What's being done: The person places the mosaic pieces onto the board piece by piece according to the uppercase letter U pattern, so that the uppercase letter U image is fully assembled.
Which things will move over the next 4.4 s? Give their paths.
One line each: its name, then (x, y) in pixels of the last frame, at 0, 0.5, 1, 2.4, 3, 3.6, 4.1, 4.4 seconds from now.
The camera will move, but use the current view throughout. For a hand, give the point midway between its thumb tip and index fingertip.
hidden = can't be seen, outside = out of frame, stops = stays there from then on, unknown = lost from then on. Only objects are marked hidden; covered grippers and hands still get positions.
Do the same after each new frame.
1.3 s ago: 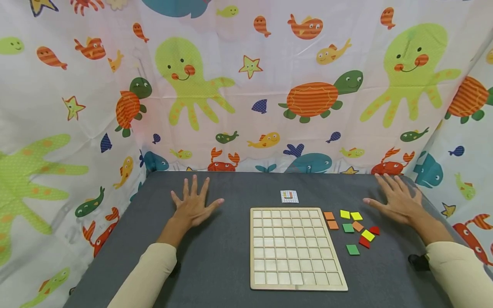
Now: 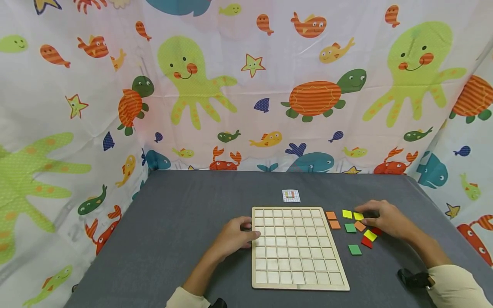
yellow square tile: (358, 216) (361, 217) (350, 212) (297, 214) (281, 218) (272, 221) stops
right hand: (356, 215) (359, 216) (349, 213) (298, 214) (282, 218) (274, 221) stops

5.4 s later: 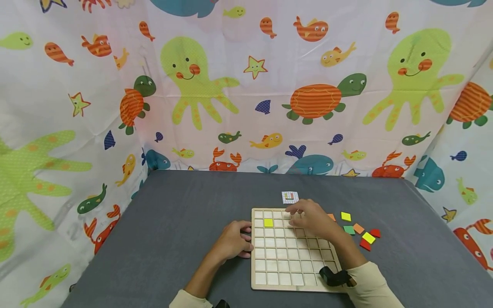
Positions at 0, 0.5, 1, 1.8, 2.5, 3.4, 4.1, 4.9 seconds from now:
yellow square tile: (346, 216) (346, 216) (346, 216) (346, 216) (346, 215) (346, 216) (339, 214) (315, 215)
right hand: (289, 215) (307, 213) (322, 211) (340, 213) (344, 215) (346, 217) (340, 215) (316, 216)

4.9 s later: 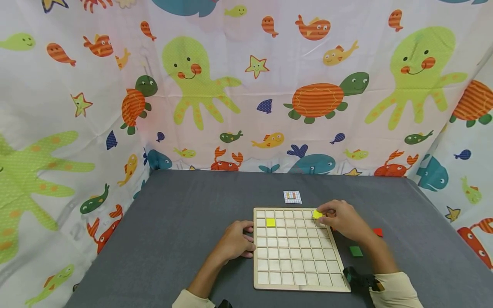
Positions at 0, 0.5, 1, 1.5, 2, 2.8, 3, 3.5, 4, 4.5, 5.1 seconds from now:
yellow square tile: (317, 215) (299, 220) (287, 225) (278, 228) (272, 231) stops
right hand: (318, 216) (299, 220) (288, 225) (279, 227) (274, 231) (275, 230) (279, 226) (296, 224) (318, 226) (339, 231) (360, 235)

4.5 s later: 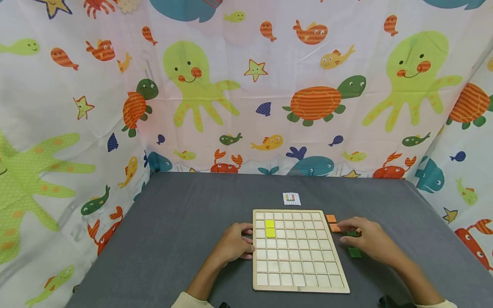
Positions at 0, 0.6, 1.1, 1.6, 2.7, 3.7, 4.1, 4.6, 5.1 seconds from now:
yellow square tile: (370, 238) (370, 238) (370, 239) (372, 243) (352, 234) (306, 229) (294, 233) (281, 237) (273, 240)
right hand: (337, 232) (358, 236) (368, 237) (370, 241) (350, 234) (306, 229) (293, 232) (281, 236) (274, 240)

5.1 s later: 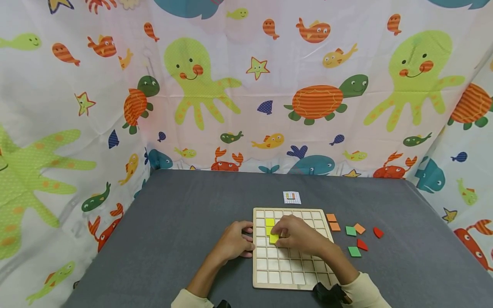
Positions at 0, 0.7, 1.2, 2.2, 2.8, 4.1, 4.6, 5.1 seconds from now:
right hand: (274, 238) (273, 239) (271, 240) (301, 235) (329, 235) (375, 231) stops

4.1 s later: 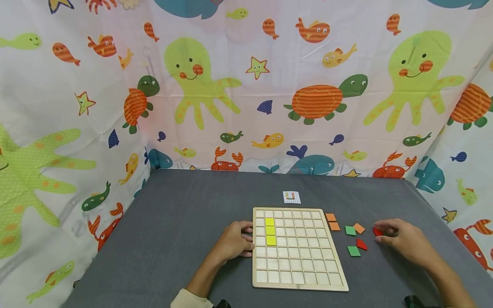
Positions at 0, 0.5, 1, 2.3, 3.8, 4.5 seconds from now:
red rounded mosaic piece: (377, 232) (377, 232) (378, 233) (334, 228) (289, 238) (278, 246)
right hand: (374, 231) (375, 231) (375, 232) (331, 229) (288, 237) (276, 246)

